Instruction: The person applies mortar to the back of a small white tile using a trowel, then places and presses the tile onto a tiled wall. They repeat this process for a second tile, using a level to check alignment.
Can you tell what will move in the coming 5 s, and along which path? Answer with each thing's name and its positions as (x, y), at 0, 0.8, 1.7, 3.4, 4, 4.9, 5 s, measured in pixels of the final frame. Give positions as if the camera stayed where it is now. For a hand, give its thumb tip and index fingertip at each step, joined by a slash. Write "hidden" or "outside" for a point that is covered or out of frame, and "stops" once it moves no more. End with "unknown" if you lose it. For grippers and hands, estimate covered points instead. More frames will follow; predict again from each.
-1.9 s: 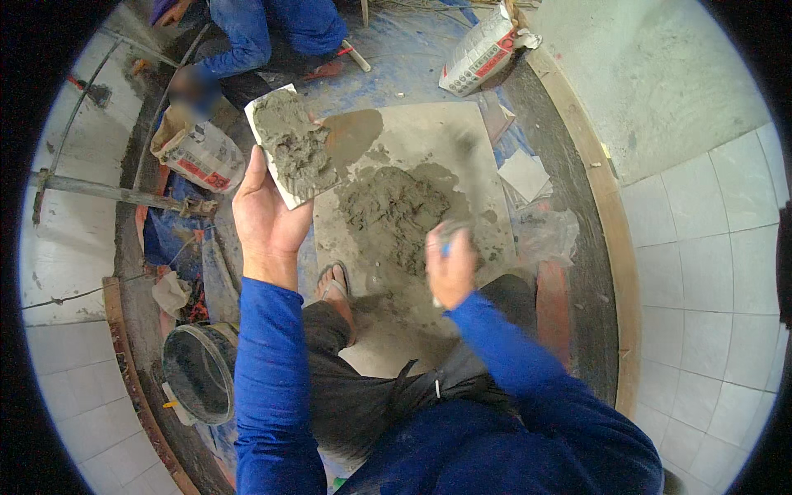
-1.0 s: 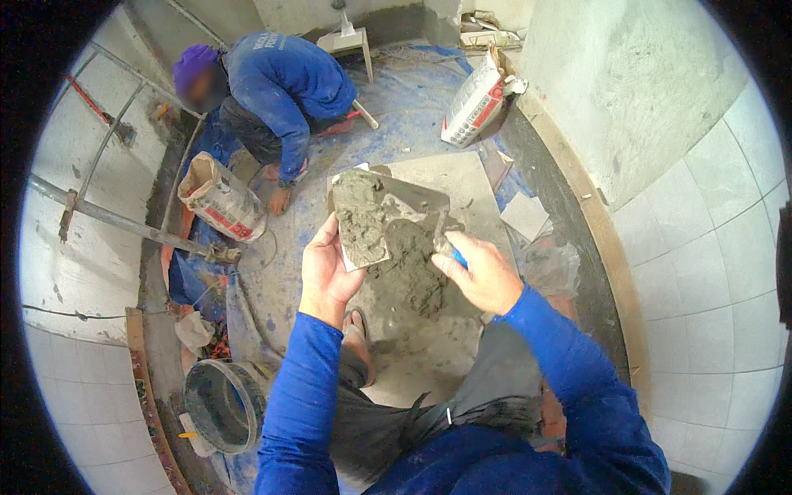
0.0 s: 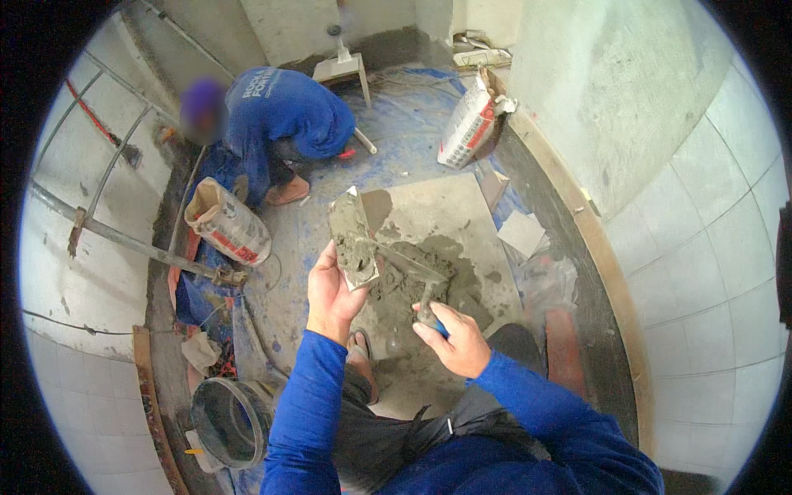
small white tile: (353, 239) (325, 230) (337, 219) (350, 190) (316, 164) (333, 172) (324, 176)
trowel with blue and white handle: (427, 293) (424, 282) (438, 259) (433, 211) (384, 198) (423, 302) (423, 302)
left hand: (335, 245)/(351, 227) (300, 228)/(318, 202) (315, 213)/(339, 195) (324, 184)/(349, 166) (301, 171)/(316, 153) (314, 165)/(334, 154) (303, 175)/(325, 165)
right hand: (414, 322)/(422, 301) (422, 320)/(431, 294) (460, 285)/(446, 252) (443, 245)/(442, 218) (389, 202)/(375, 209) (402, 244)/(409, 246) (326, 165)/(327, 176)

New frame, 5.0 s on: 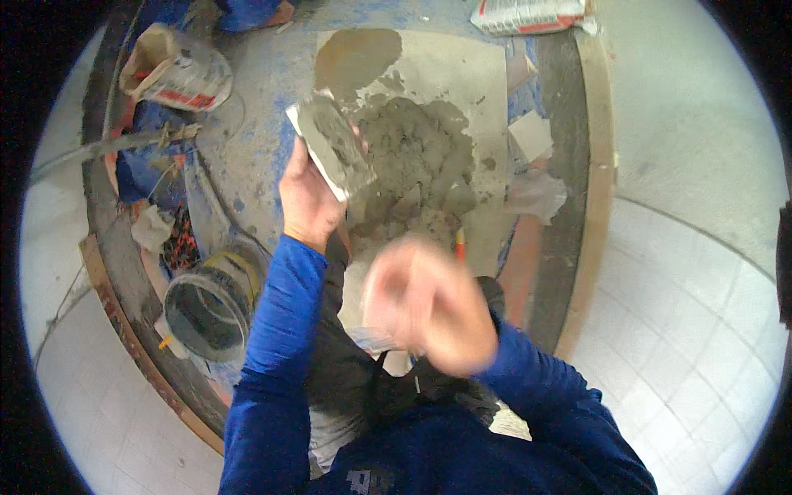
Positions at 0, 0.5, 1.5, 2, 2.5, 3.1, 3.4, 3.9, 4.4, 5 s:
small white tile: (332, 145) (251, 442) outside outside outside outside outside outside outside outside
left hand: (296, 141)/(332, 117) (225, 447)/(235, 415) outside outside outside outside outside outside outside outside

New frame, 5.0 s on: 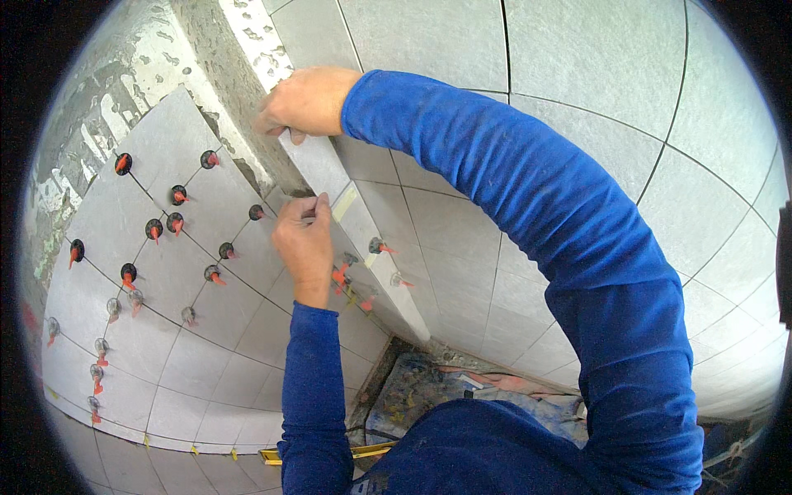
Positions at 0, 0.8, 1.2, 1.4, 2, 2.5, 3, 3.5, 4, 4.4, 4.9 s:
small white tile: (316, 163) (317, 149) (329, 152) (326, 152) (335, 158) (336, 157) (340, 158) (342, 157) (339, 155) (336, 154) (344, 158)
left hand: (324, 197)/(317, 203) (334, 201)/(326, 207) (309, 145)/(300, 120) (310, 145)/(303, 120) (310, 143)/(304, 118) (309, 134)/(312, 116) (312, 128)/(314, 112) stops
right hand: (293, 135)/(276, 128) (346, 200)/(338, 169) (343, 212)/(342, 173) (341, 215)/(342, 174) (378, 226)/(372, 196) (353, 221)/(365, 180) (354, 217)/(368, 184) (357, 217)/(366, 190) (354, 218)/(363, 159) (354, 220)/(351, 141) (375, 236)/(375, 184)

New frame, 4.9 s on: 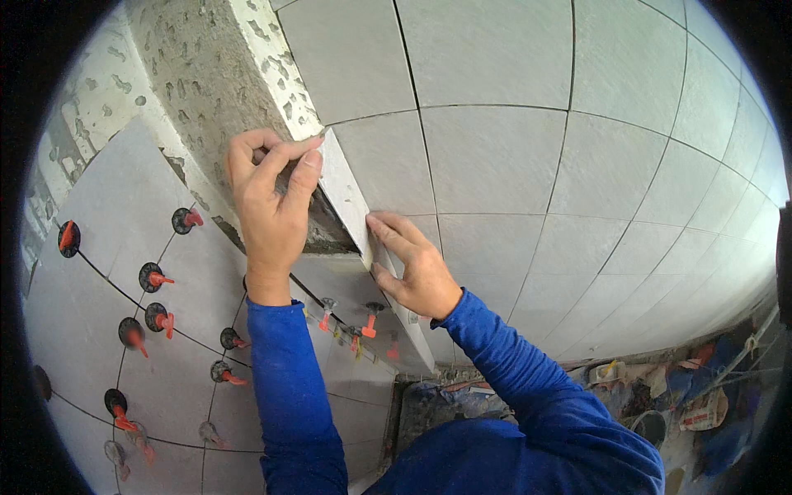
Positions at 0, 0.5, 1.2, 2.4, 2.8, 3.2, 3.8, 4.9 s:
left hand: (318, 156)/(314, 142) (321, 156)/(318, 141) (323, 152)/(320, 139) (360, 256)/(345, 255) (361, 254)/(348, 254) (358, 250)/(348, 253) (357, 252)/(350, 254) (357, 276)/(349, 276)
right hand: (383, 268)/(374, 214) (381, 278)/(373, 224) (380, 285)/(372, 228) (349, 140)/(335, 129) (333, 127)/(335, 125) (328, 127)/(321, 125) (325, 128)/(314, 125) (375, 148)/(364, 136)

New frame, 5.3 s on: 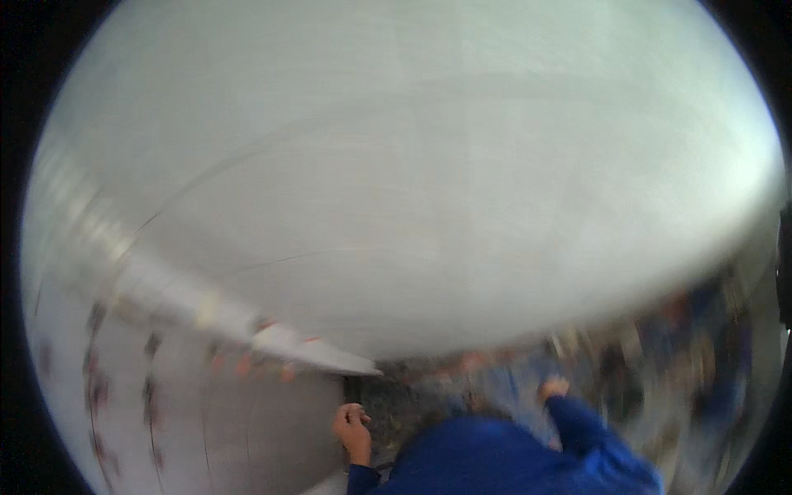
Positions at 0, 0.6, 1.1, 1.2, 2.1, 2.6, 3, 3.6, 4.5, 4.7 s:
trowel with blue and white handle: hidden (607, 489) (607, 489) (607, 489) (608, 482) (630, 471) (638, 476) (662, 461) (642, 494) outside
left hand: (350, 401)/(355, 406) (530, 389)/(527, 389) (593, 425)/(590, 416) (589, 413)/(578, 405) (589, 411)/(577, 405) (590, 411)/(578, 406) (586, 411)/(574, 404) (525, 418)/(517, 416) (560, 408)/(548, 397) (581, 413)/(569, 403)
right hand: (534, 388)/(540, 380) outside outside (564, 493)/outside (602, 476)/(600, 481) (628, 467)/(626, 467) (635, 473)/(633, 473) (651, 476)/(656, 458) (637, 488)/(636, 489) (630, 492)/(629, 493)

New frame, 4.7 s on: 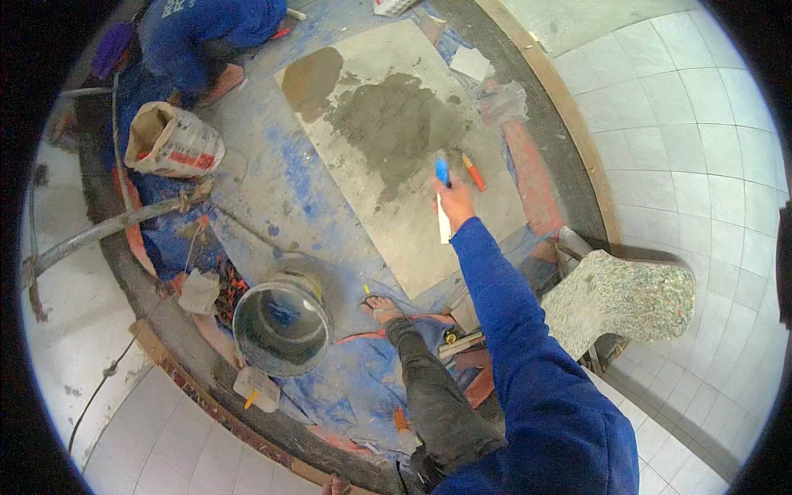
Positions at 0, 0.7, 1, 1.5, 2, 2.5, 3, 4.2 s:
trowel with blue and white handle: (441, 158) (414, 143) (410, 140) (458, 320) (518, 187) outside hidden hidden
left hand: (338, 476)/(333, 469) outside (353, 494)/(355, 489) (377, 494)/(372, 487) outside outside outside outside
right hand: (433, 183)/(435, 180) (414, 161)/(419, 167) (414, 166)/(415, 164) (457, 334)/(439, 293) (502, 207)/(501, 204) outside/(349, 489) unknown

